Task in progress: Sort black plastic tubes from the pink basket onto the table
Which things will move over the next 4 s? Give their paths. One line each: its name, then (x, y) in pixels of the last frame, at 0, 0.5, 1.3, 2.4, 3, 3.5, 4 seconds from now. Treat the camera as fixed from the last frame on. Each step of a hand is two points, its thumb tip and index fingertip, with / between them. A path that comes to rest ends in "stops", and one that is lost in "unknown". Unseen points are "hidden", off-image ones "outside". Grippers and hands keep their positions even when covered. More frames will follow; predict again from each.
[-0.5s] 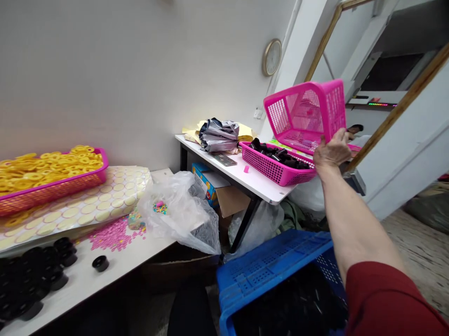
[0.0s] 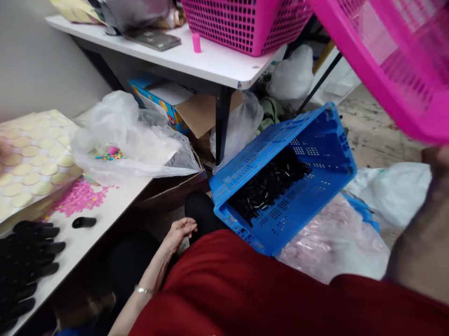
pink plastic basket: (345, 57) (350, 169) (289, 173) (281, 162) (282, 164) (291, 160) (293, 164)
blue plastic crate: (284, 177) (281, 180) (288, 176) (269, 194) (272, 196) (284, 180) (294, 172)
left hand: (198, 223)/(195, 222) (230, 209)/(223, 191) (220, 206)/(226, 191) (217, 206)/(225, 192) (217, 203)/(222, 191) (222, 200)/(224, 189) (263, 181)/(276, 164)

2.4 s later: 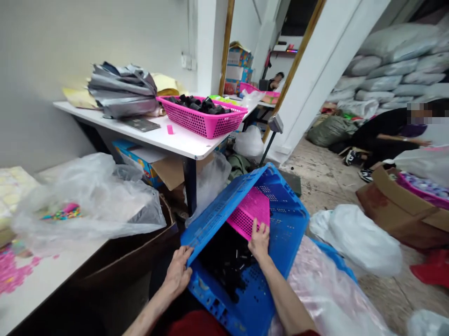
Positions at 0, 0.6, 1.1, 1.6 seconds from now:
pink plastic basket: (251, 213) (253, 215) (260, 211) (263, 214)
blue plastic crate: (242, 250) (245, 252) (253, 233) (260, 223)
left hand: (187, 273)/(197, 252) (186, 269)/(194, 251) (192, 264)/(195, 249) (235, 235)/(245, 216)
right hand: (257, 240)/(255, 218) (263, 242)/(268, 219) (271, 245)/(278, 225) (277, 244)/(284, 218)

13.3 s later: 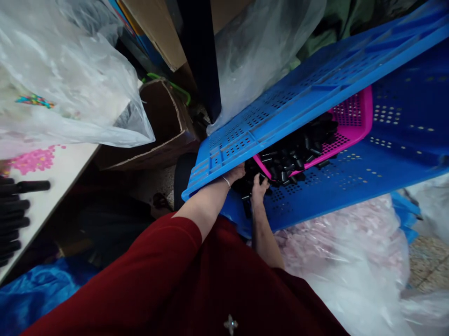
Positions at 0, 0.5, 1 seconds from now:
handful of black tubes: (246, 184) (241, 184) (324, 137)
left hand: (247, 171)/(244, 162) (253, 169)/(248, 168) (313, 153)/(325, 135)
right hand: (255, 174)/(258, 171) (250, 168)/(250, 167) (320, 158)/(305, 150)

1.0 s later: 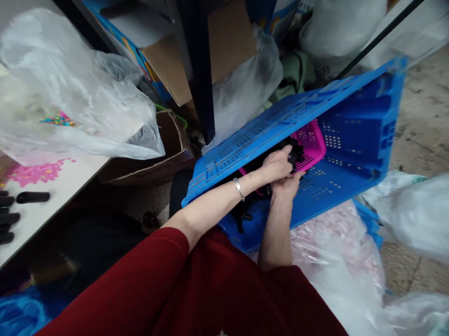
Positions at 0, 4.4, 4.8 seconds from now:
pink plastic basket: (300, 152) (120, 246) (79, 270)
left hand: (286, 168)/(294, 155) (15, 229)/(24, 233) outside/(18, 265)

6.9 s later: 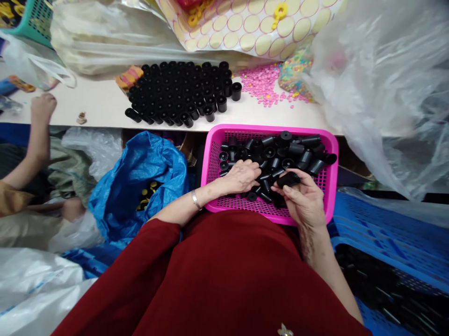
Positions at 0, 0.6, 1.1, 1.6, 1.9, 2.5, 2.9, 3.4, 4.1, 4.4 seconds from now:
black plastic tube: (288, 180) (295, 176) (290, 178) (274, 176) (272, 175) (270, 176) (273, 177) (200, 139) hidden hidden
left hand: (256, 182)/(256, 179) (259, 173)/(257, 173) (265, 169)/(268, 165) (270, 174)/(267, 168) (269, 173)/(267, 168) (268, 170)/(268, 169) (278, 186)/(281, 173) (213, 140)/(205, 132) (204, 117)/(200, 109) (201, 119)/(197, 114)
right hand: (281, 186)/(289, 171) (284, 181)/(294, 170) (281, 184)/(287, 171) (274, 184)/(274, 174) (272, 184)/(270, 173) (272, 184)/(269, 172) (268, 185)/(274, 170) (261, 180)/(266, 174) (253, 161)/(252, 160) (239, 164)/(243, 162)

